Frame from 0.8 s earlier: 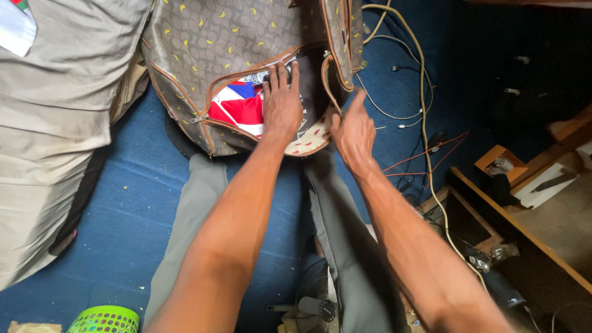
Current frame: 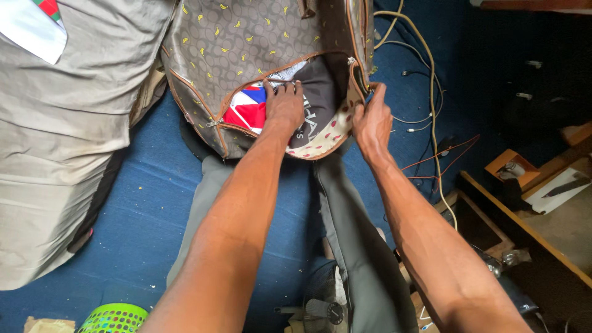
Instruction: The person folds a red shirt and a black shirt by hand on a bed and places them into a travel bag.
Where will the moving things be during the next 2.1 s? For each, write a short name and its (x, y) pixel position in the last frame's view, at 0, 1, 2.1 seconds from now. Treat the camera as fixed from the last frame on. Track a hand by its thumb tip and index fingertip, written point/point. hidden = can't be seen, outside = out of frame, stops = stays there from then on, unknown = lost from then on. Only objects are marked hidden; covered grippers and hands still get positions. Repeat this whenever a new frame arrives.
brown patterned travel bag: (268, 65) (272, 48) hidden
left hand: (294, 108)/(295, 81) (318, 130)/(308, 97) unknown
right hand: (362, 104)/(373, 84) (341, 125)/(351, 115) unknown

